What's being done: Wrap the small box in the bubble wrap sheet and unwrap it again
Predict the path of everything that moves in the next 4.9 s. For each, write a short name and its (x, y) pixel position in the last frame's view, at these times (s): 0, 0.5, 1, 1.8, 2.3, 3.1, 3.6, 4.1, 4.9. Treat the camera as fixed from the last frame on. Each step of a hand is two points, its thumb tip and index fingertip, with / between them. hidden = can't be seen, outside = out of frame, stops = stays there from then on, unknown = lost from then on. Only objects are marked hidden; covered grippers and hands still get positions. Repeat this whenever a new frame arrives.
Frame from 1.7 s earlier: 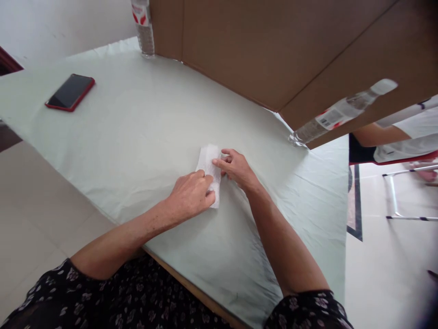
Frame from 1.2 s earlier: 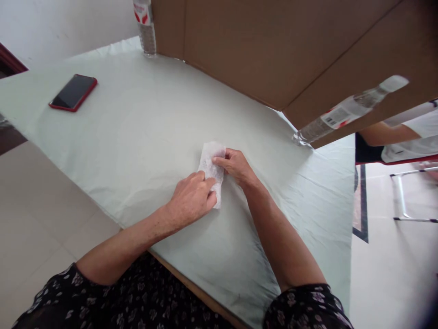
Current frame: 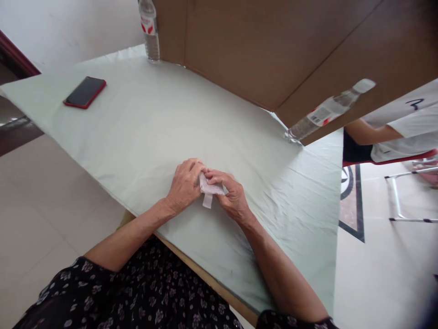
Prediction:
bubble wrap sheet: (210, 186) (204, 188) (208, 170) (209, 164) (209, 166) (208, 168) (208, 169) stops
left hand: (205, 179)/(205, 172) (193, 186)/(204, 173) (203, 168)/(197, 171) (207, 174)/(204, 148) (209, 176)/(206, 148) (209, 174)/(205, 148) (209, 170)/(205, 148) (210, 165)/(210, 164) (204, 165)/(208, 162)
right hand: (212, 186)/(207, 184) (209, 191)/(201, 184) (207, 172)/(208, 160) (213, 170)/(216, 159) (207, 170)/(207, 167) (212, 168)/(217, 153) (215, 151)/(215, 146) (212, 164)/(207, 161) (216, 176)/(206, 166)

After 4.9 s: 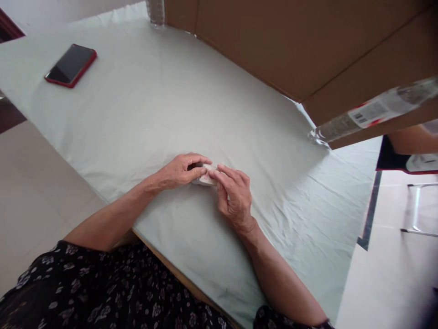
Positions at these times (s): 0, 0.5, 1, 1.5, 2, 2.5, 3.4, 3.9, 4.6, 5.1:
small cream box with red logo: (207, 176) (210, 174) (211, 176) (213, 172) (214, 171) (212, 176) (211, 179) (207, 181) (208, 184) (202, 181)
left hand: (207, 170)/(213, 165) (207, 170)/(213, 165) (202, 169)/(209, 160) (203, 173)/(211, 155) (203, 176)/(213, 158) (200, 174)/(210, 158) (192, 155)/(192, 157) unknown
right hand: (220, 184)/(209, 172) (206, 186)/(217, 155) (206, 188)/(221, 158) (206, 185)/(218, 158) (205, 186)/(217, 161) (204, 188)/(213, 162) (203, 190)/(213, 161) (203, 189)/(211, 161) (212, 184)/(215, 164) (211, 175)/(206, 177)

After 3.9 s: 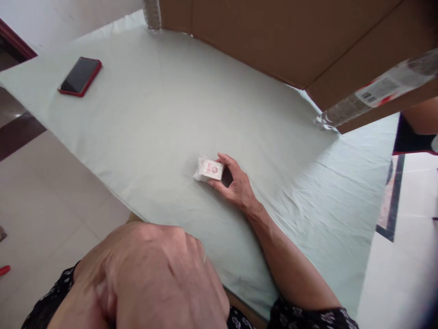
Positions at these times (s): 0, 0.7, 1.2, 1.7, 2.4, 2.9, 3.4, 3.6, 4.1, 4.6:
bubble wrap sheet: (209, 170) (213, 170) (207, 169) (215, 174) (219, 168) (217, 171) (222, 166) (221, 164) (215, 167) (219, 155)
small cream box with red logo: (213, 170) (213, 171) (207, 169) (215, 175) (215, 182) (214, 188) stops
right hand: (209, 181)/(216, 153) (218, 174)/(220, 155) (216, 166)/(212, 169) (233, 145)/(229, 150) (245, 127)/(243, 133) (230, 154)/(231, 159) (229, 154)/(234, 149) (224, 158)/(223, 149) (239, 151)/(240, 154) (254, 145)/(253, 149)

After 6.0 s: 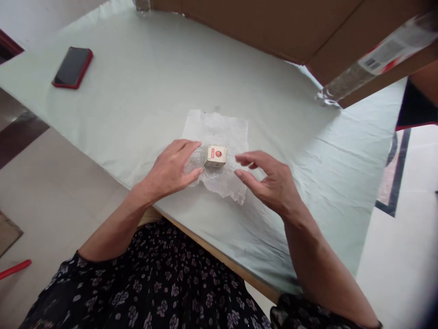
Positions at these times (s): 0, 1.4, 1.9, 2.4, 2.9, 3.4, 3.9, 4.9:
small cream box with red logo: (216, 156) (216, 156) (216, 156) (216, 156) (216, 156) (216, 156) (274, 162) (213, 158)
left hand: (201, 168)/(203, 147) (208, 167)/(208, 140) (186, 185)/(184, 153) (202, 178)/(207, 156) (198, 180)/(201, 152) (197, 180)/(200, 149) (198, 180)/(201, 150) (197, 181)/(202, 145)
right hand: (233, 171)/(231, 159) (216, 155)/(215, 140) (214, 154)/(215, 139) (216, 154)/(215, 139) (221, 152)/(218, 138) (221, 155)/(219, 141) (263, 165)/(273, 146) (212, 166)/(210, 147)

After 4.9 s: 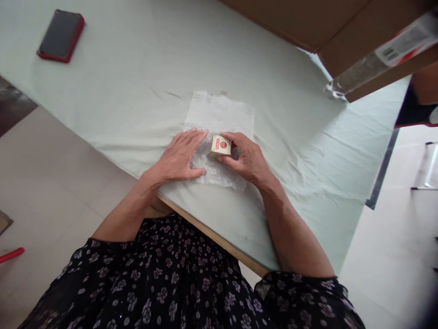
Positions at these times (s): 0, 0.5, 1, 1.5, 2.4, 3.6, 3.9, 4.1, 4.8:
bubble wrap sheet: (218, 137) (218, 137) (218, 137) (219, 131) (222, 133) (217, 133) (217, 132) (216, 131) (225, 126)
left hand: (202, 171)/(208, 133) (202, 170)/(209, 133) (193, 187)/(203, 159) (208, 161)/(210, 156) (218, 144)/(215, 147) (188, 142)/(181, 131) (188, 146)/(179, 141) (189, 143)/(181, 139) (206, 140)/(204, 139)
right hand: (218, 156)/(217, 136) (216, 156)/(214, 134) (226, 184)/(226, 161) (236, 162)/(233, 165) (231, 144)/(233, 148) (215, 154)/(207, 147) (214, 151)/(207, 148) (214, 152)/(207, 148) (213, 152)/(209, 144)

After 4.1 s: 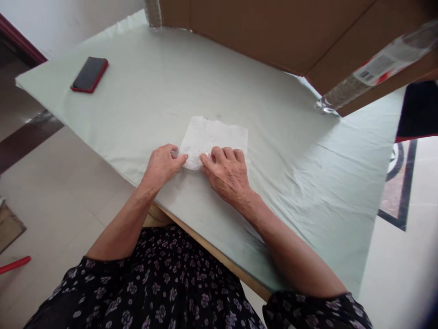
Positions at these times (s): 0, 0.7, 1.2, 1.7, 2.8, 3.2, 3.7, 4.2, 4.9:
bubble wrap sheet: (213, 144) (222, 141) (227, 142) (228, 148) (220, 141) (219, 140) (219, 145) stops
left hand: (187, 155)/(181, 152) (201, 152)/(199, 152) (206, 162)/(214, 167) (212, 162)/(216, 162) (211, 163)/(220, 153) (215, 159)/(215, 155) (215, 160)/(218, 156) (217, 159)/(223, 152) (216, 160)/(218, 153)
right hand: (209, 163)/(203, 159) (208, 163)/(205, 156) (220, 167)/(214, 166) (236, 166)/(249, 151) (221, 155)/(232, 136) (224, 162)/(225, 136) (229, 138)/(239, 126) (223, 133)/(231, 121) (217, 127)/(222, 128)

